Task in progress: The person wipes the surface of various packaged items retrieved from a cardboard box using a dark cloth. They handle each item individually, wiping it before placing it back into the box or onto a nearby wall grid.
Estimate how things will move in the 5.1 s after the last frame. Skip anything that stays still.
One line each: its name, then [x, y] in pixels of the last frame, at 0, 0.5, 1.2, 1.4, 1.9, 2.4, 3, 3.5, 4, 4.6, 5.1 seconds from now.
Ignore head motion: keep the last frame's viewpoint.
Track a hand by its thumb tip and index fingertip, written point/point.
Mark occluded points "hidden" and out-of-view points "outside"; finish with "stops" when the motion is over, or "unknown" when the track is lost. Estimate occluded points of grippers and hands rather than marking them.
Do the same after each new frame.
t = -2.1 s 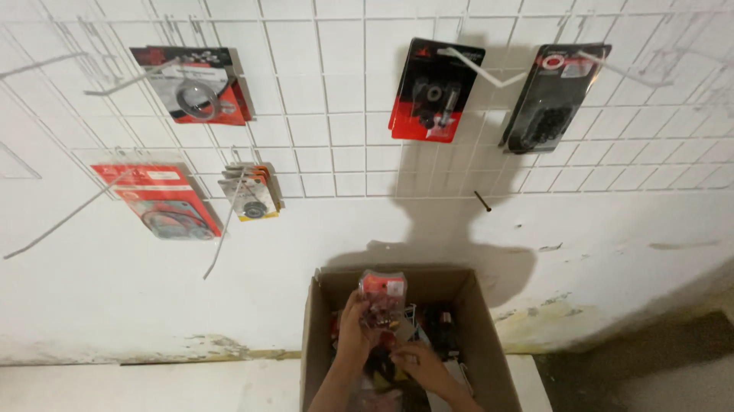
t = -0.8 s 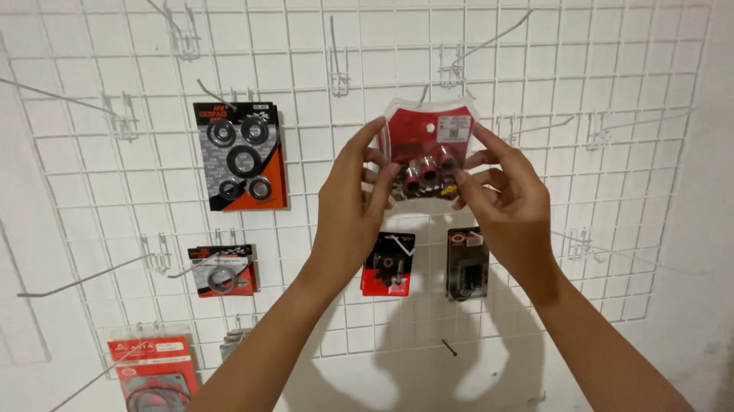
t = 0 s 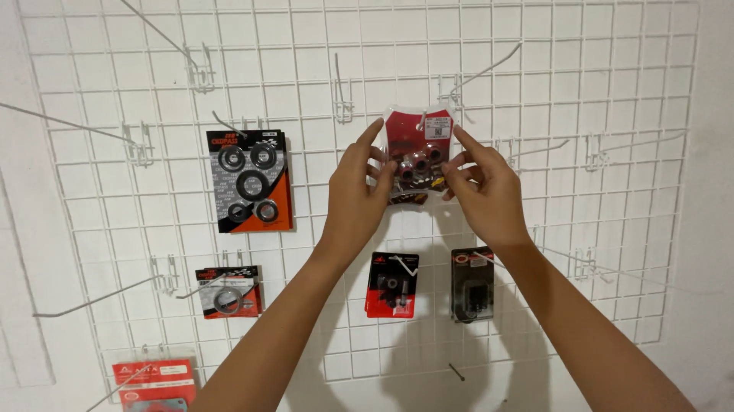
red blister pack of rollers: [417, 151] [414, 149] [403, 124] [403, 124] hidden hidden hidden hidden hidden hidden hidden
dark gray and yellow cloth: hidden hidden hidden hidden outside outside outside outside outside [407, 401] [407, 408]
left hand: [392, 165]/[379, 121] [390, 157]/[379, 112] [381, 170]/[363, 122] [371, 267]/[352, 225] [387, 381]/[381, 370] outside outside outside outside outside [391, 411]/[423, 411]
right hand: [448, 169]/[459, 127] [443, 155]/[454, 115] [450, 154]/[463, 120] [439, 230]/[446, 201] [407, 406]/[409, 382] [435, 396]/[457, 390] [451, 402]/[448, 410] [429, 409]/[444, 411] [445, 407]/outside outside outside/[405, 399]

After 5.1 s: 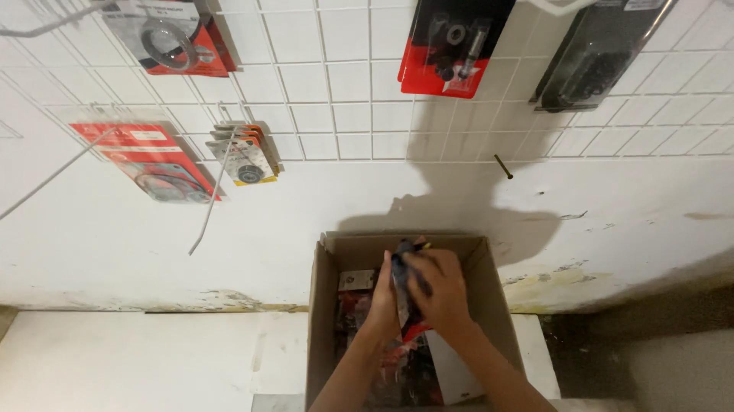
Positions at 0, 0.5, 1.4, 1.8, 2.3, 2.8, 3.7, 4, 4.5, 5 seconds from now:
dark gray and yellow cloth: [408, 270] [407, 283] [403, 301] [403, 306] [433, 261] [406, 286] [418, 270] [423, 260] [414, 271] [415, 275]
orange, white and black pack of springs with white back: [406, 298] [400, 280] [388, 270] [381, 262] [400, 275] [411, 289] [406, 302] stops
left hand: [387, 257]/[424, 255] [379, 244]/[412, 249] [340, 245]/[383, 228] [329, 240]/[386, 228] [361, 241]/[398, 242] [390, 244]/[396, 249] [391, 247]/[395, 260] [394, 239]/[392, 248] [393, 256]/[409, 249] [396, 253]/[421, 256]
right hand: [410, 276]/[407, 255] [396, 298]/[396, 283] [397, 316]/[396, 303] [399, 321]/[402, 308] [424, 258]/[420, 253] [394, 290]/[397, 286] [416, 267]/[416, 262] [421, 255]/[421, 254] [410, 264]/[410, 261] [414, 277]/[413, 272]

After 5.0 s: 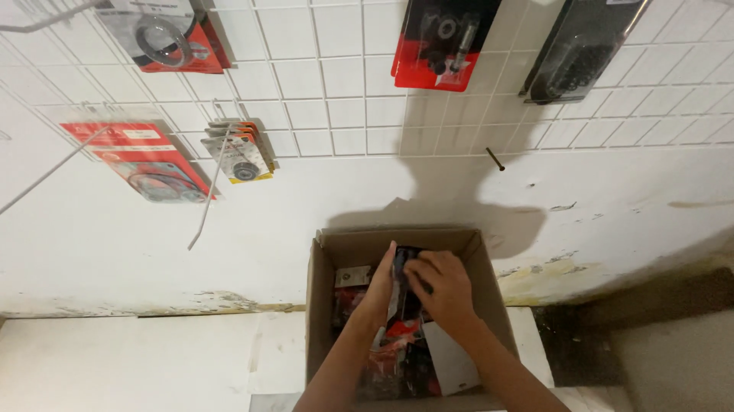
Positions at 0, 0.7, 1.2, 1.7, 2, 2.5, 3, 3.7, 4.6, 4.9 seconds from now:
dark gray and yellow cloth: [409, 267] [435, 263] [424, 266] [417, 267] [420, 268] [424, 267] [434, 267] [421, 269] [412, 270] [429, 269]
left hand: [391, 246]/[416, 249] [392, 246]/[396, 249] [396, 247]/[423, 252] [392, 250]/[414, 251] [396, 249]/[418, 259] [390, 253]/[396, 249] [388, 249]/[396, 254] [396, 252]/[415, 252] [399, 234]/[399, 249] [391, 240]/[391, 253]
right hand: [409, 269]/[408, 264] [433, 271]/[421, 274] [422, 275]/[412, 280] [417, 276]/[403, 280] [415, 278]/[402, 282] [425, 277]/[410, 280] [432, 276]/[420, 279] [423, 277]/[411, 282] [412, 275]/[402, 268] [422, 268]/[413, 266]

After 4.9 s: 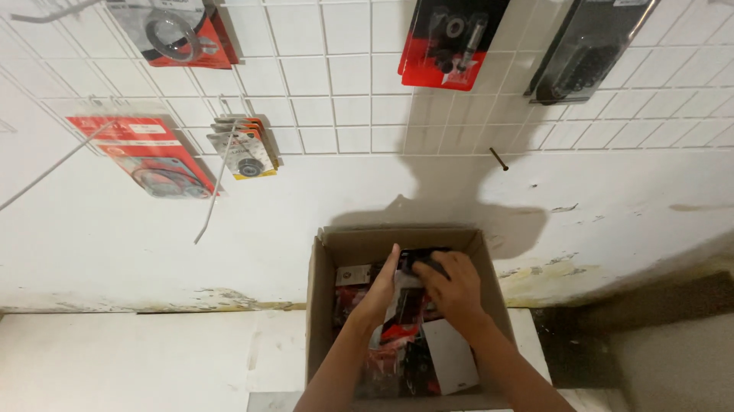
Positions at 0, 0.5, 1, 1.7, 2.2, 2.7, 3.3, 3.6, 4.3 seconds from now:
dark gray and yellow cloth: [430, 265] [415, 264] [438, 290] [445, 274] [423, 318] [419, 318] [436, 287] [457, 274] [437, 289]
orange, white and black pack of springs with white back: [406, 296] [403, 295] [407, 281] [415, 269] [403, 254] [399, 252] [398, 257] [397, 264] [400, 263]
left hand: [392, 236]/[391, 250] [392, 248]/[410, 247] [378, 232]/[381, 241] [399, 258]/[413, 259] [387, 249]/[397, 247] [383, 248]/[393, 239] [407, 263]/[410, 259] [401, 270]/[398, 263] [409, 269]/[409, 264]
right hand: [423, 264]/[414, 262] [410, 270]/[399, 267] [417, 255]/[434, 249] [437, 248]/[448, 239] [427, 274]/[431, 264] [426, 280]/[428, 274] [444, 262]/[440, 254] [481, 253]/[470, 246] [442, 264]/[440, 256]

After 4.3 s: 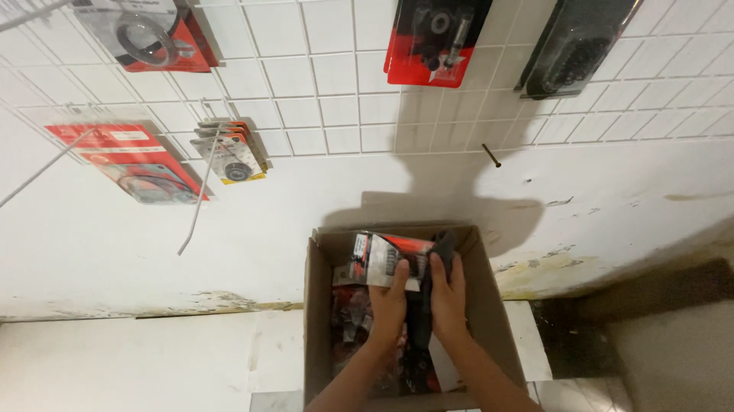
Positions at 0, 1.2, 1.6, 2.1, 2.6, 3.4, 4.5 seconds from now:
dark gray and yellow cloth: [430, 286] [448, 282] [429, 285] [420, 291] [437, 283] [427, 301] [407, 270]
orange, white and black pack of springs with white back: [392, 261] [410, 271] [407, 269] [403, 267] [404, 274] [416, 260] [399, 279]
left hand: [402, 266]/[402, 262] [401, 284]/[396, 287] [396, 282]/[405, 286] [388, 282]/[398, 284] [391, 286]/[395, 290] [385, 282]/[364, 263] [389, 274]/[401, 257]
right hand: [435, 261]/[432, 253] [457, 257]/[460, 246] [431, 279]/[450, 273] [418, 284]/[440, 268] [441, 263]/[457, 256] [430, 281]/[432, 268] [401, 284]/[400, 259]

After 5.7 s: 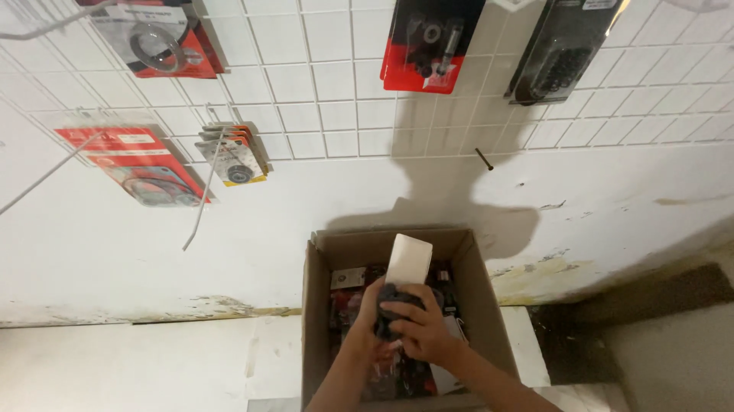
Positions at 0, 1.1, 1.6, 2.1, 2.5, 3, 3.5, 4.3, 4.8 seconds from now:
dark gray and yellow cloth: [397, 310] [398, 312] [413, 279] [422, 267] [415, 282] [400, 316] [417, 259] [417, 250] [406, 256]
left hand: [386, 279]/[399, 286] [388, 276]/[396, 291] [388, 279]/[403, 280] [389, 280]/[405, 281] [389, 276]/[403, 278] [389, 274]/[402, 282] [388, 280]/[399, 285] [401, 279]/[406, 263] [389, 274]/[404, 278]
right hand: [400, 326]/[398, 330] [395, 326]/[397, 327] [421, 293]/[414, 288] [430, 283]/[424, 276] [424, 299]/[419, 294] [396, 332]/[398, 331] [421, 272]/[416, 268] [415, 257]/[416, 245] [404, 267]/[404, 261]

